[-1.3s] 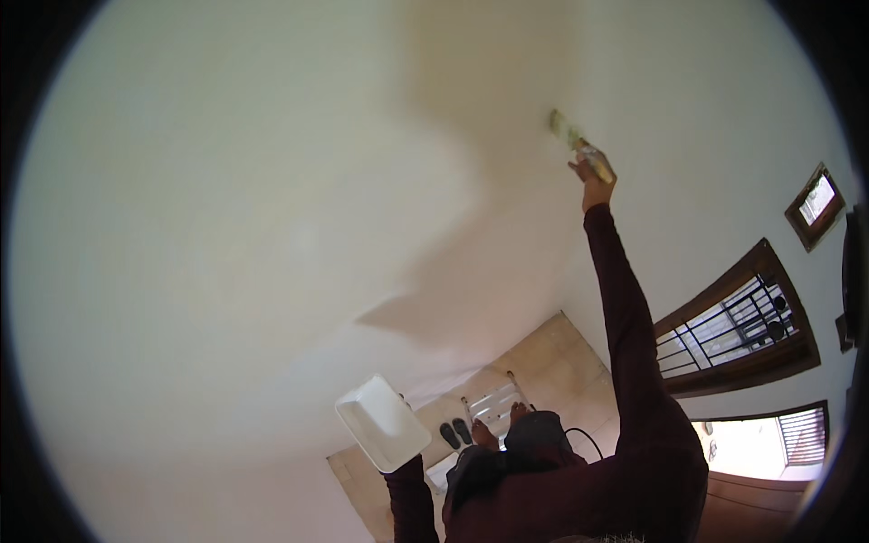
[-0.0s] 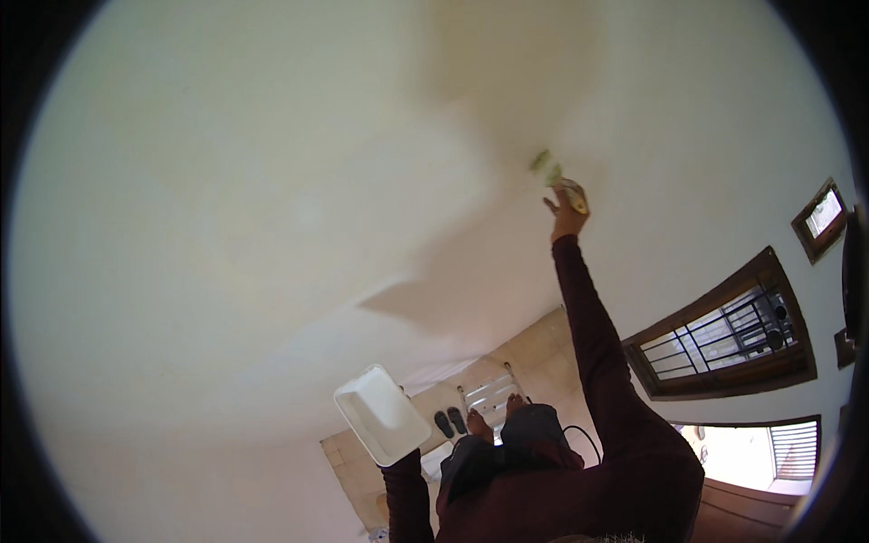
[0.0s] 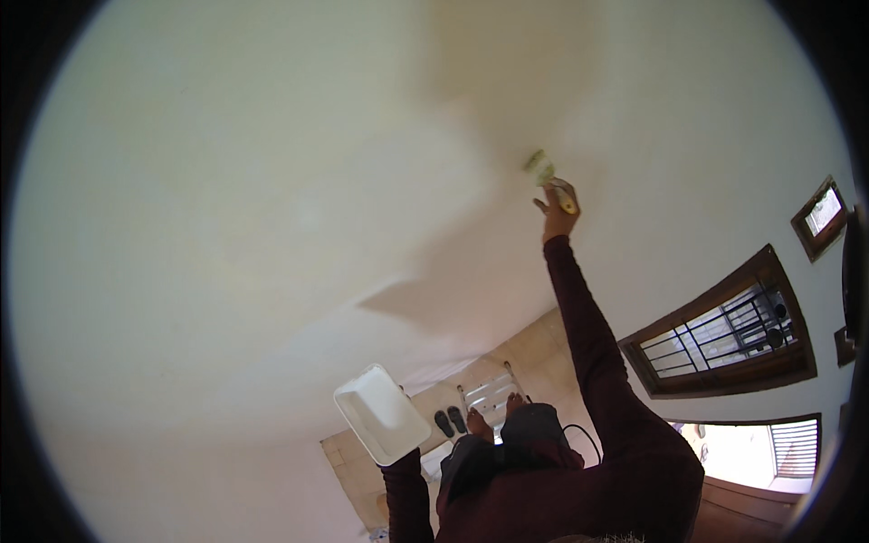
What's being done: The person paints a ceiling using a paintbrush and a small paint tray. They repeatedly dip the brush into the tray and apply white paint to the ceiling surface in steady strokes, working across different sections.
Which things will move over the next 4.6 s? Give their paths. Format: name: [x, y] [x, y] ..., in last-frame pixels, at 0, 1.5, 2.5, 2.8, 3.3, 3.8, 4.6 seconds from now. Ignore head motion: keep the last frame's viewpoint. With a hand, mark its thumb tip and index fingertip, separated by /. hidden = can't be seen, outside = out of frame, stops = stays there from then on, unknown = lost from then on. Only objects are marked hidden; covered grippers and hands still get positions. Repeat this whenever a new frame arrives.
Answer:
yellow-handled paintbrush: [550, 179] [463, 244] [420, 355] [431, 336] [481, 288] [486, 284] [527, 101]
small white paint tray: [382, 415] [385, 413] [431, 357] [435, 354] [431, 337] [424, 331] [422, 348]
left hand: [363, 416]/[369, 391] [360, 413]/[372, 385] [410, 366]/[418, 340] [404, 354]/[417, 324] [395, 345]/[410, 310] [382, 340]/[398, 306] [386, 362]/[393, 323]
right hand: [547, 186]/[552, 180] [474, 259]/[470, 245] [411, 366]/[416, 343] [420, 351]/[427, 326] [492, 265]/[488, 267] [512, 283]/[500, 262] [529, 111]/[532, 95]

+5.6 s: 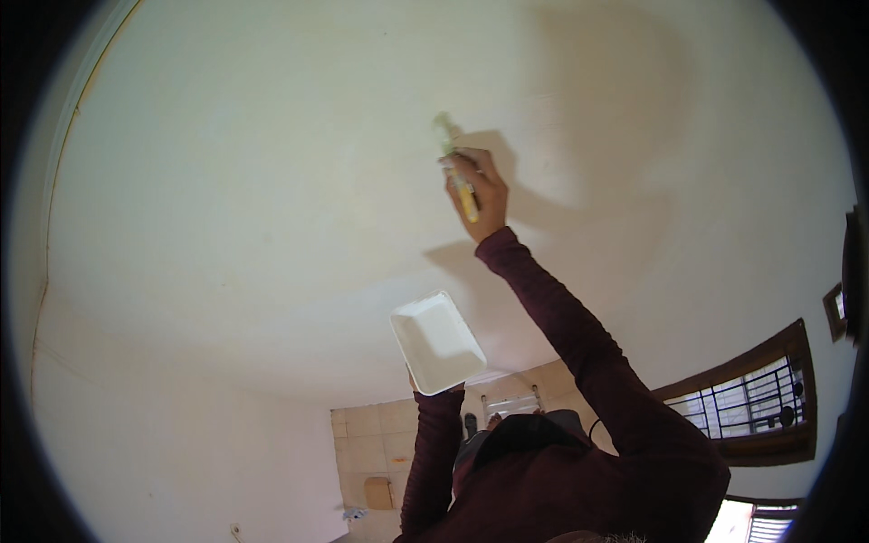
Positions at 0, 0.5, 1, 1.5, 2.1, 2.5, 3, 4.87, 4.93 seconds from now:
yellow-handled paintbrush: [455, 163] [551, 131] [652, 121] [597, 106] [651, 113] [677, 117] [537, 146] [419, 156] [409, 158]
small white paint tray: [439, 342] [429, 342] [425, 339] [423, 338] [424, 340] [423, 343] [425, 355] [403, 348] [403, 348]
left hand: [441, 346]/[426, 319] [430, 342]/[421, 314] [409, 336]/[414, 314] [410, 333]/[412, 311] [404, 332]/[411, 311] [407, 336]/[412, 311] [427, 358]/[417, 336] [402, 349]/[396, 327] [401, 348]/[396, 327]
right hand: [449, 181]/[447, 160] [552, 139]/[554, 130] [653, 129]/[656, 120] [591, 112]/[595, 102] [653, 116]/[655, 108] [676, 123]/[681, 116] [536, 157]/[539, 145] [421, 169]/[416, 152] [403, 174]/[397, 158]

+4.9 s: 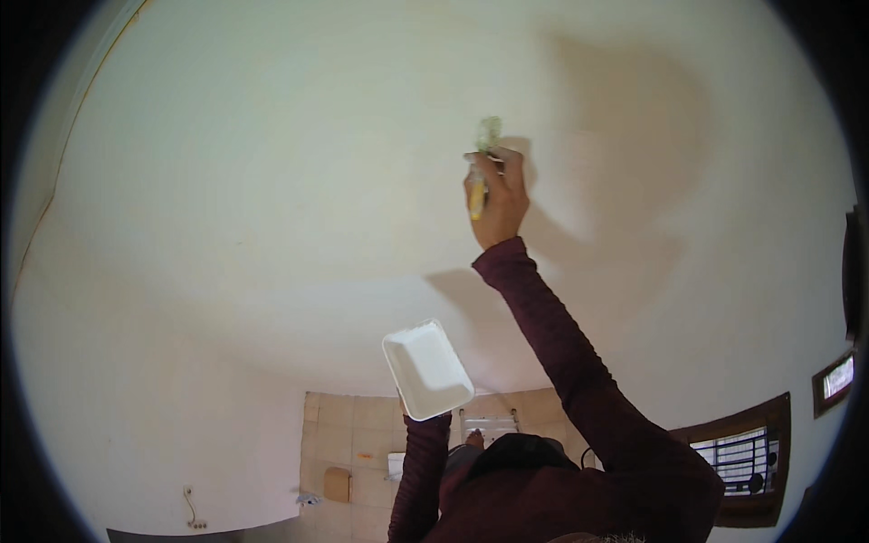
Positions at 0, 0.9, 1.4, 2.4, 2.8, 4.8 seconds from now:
yellow-handled paintbrush: [482, 162] [558, 188] [438, 199] [670, 202] [532, 205] [515, 136]
left hand: [427, 369]/[422, 343] [417, 367]/[417, 344] [409, 370]/[413, 350] [436, 370]/[421, 344] [431, 382]/[417, 359] unknown
right hand: [470, 178]/[470, 158] [552, 197]/[553, 181] [438, 215]/[436, 196] [665, 205]/[670, 198] [522, 217]/[526, 197] [509, 146]/[516, 130]

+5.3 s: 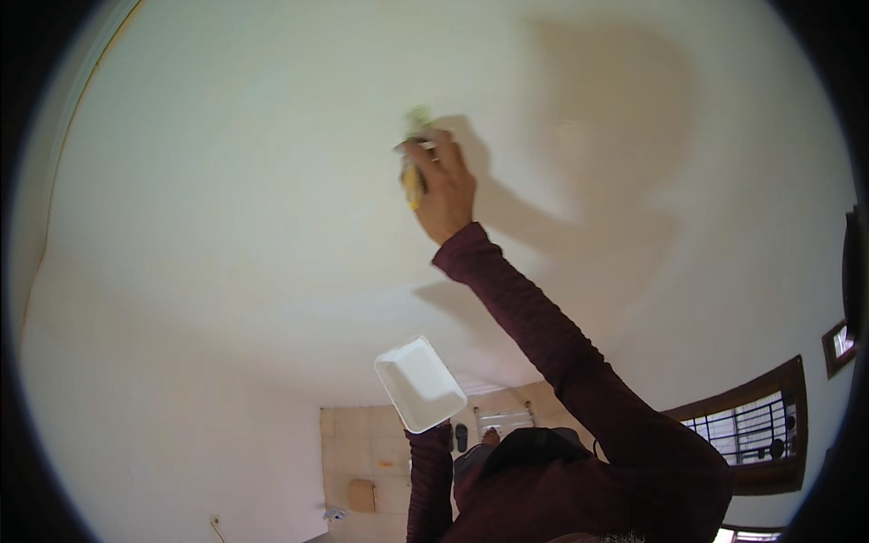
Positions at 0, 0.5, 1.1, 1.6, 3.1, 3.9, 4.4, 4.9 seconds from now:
yellow-handled paintbrush: [413, 152] [561, 124] [558, 131] [476, 162] [507, 328] [614, 164] [697, 134] [693, 123]
small white paint tray: hidden hidden [417, 381] [414, 383] [462, 354] [462, 336] [455, 352] [457, 353]
right hand: [419, 172]/[410, 149] [560, 131]/[561, 122] [552, 143]/[555, 123] [470, 173]/[471, 156] [519, 322]/[510, 315] [608, 177]/[615, 159] [695, 142]/[701, 131] [688, 126]/[696, 119]

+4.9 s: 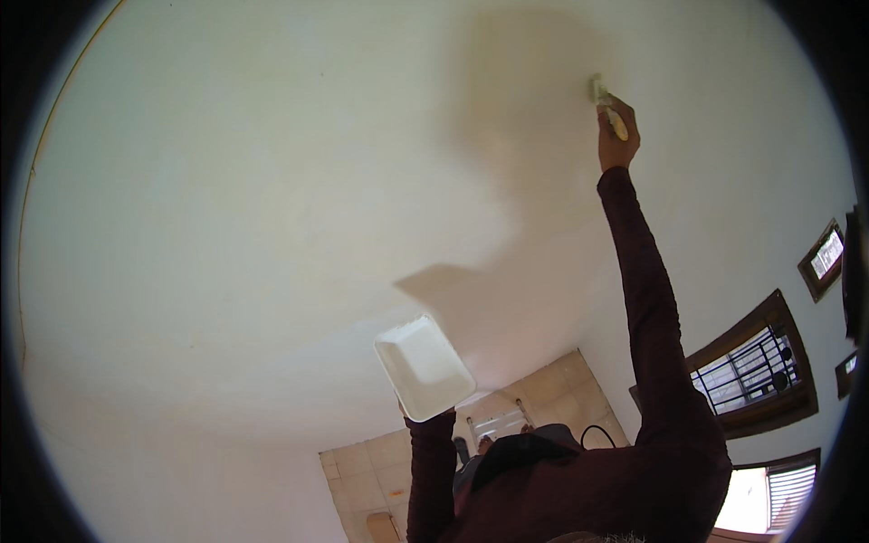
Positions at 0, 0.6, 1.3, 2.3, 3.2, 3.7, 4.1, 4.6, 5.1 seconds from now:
yellow-handled paintbrush: [606, 105] [617, 98] [610, 101] [536, 124] [447, 149] [619, 99] [659, 91] [514, 147] [560, 129]
small white paint tray: [424, 368] [415, 380] [413, 381] [408, 385] [405, 388] [401, 387] [399, 391] [401, 393] [393, 392]
left hand: [401, 373]/[406, 342] [388, 378]/[395, 349] [391, 382]/[395, 351] [385, 389]/[394, 359] [394, 393]/[391, 365] [390, 382]/[385, 357] [383, 383]/[380, 358] [398, 387]/[386, 362] [378, 387]/[379, 361]
right hand: [601, 109]/[607, 100] [619, 103]/[620, 94] [605, 104]/[610, 97] [537, 130]/[537, 120] [447, 158]/[448, 145] [619, 104]/[619, 95] [654, 93]/[658, 87] [509, 157]/[514, 141] [559, 133]/[559, 124]

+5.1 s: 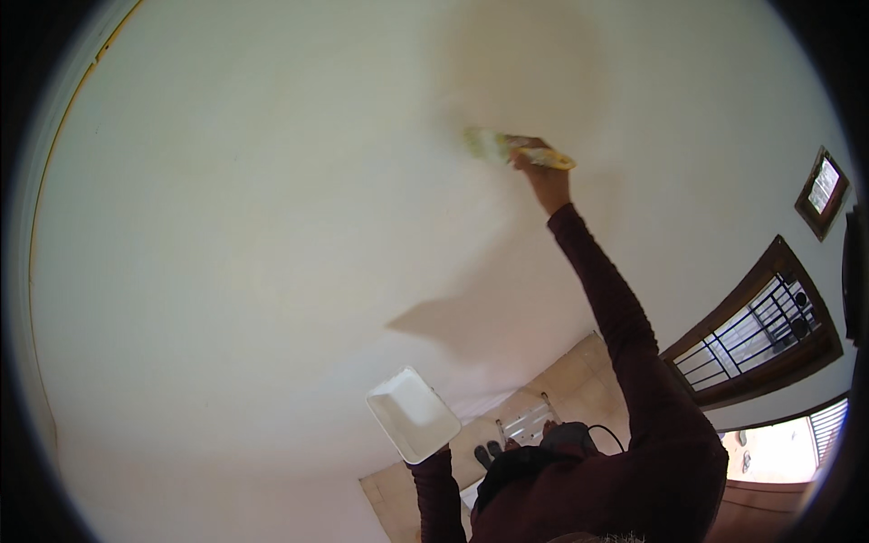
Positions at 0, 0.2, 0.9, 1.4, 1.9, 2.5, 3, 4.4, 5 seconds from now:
yellow-handled paintbrush: [513, 148] [565, 115] [571, 102] [470, 103] [576, 54] [451, 107] [491, 82] [379, 172] [509, 85]
right hand: [512, 153]/[511, 143] [567, 119]/[566, 111] [568, 106]/[570, 99] [474, 105]/[471, 93] [573, 57]/[577, 48] [446, 119]/[440, 108] [488, 86]/[486, 76] [383, 176]/[376, 166] [504, 87]/[506, 79]

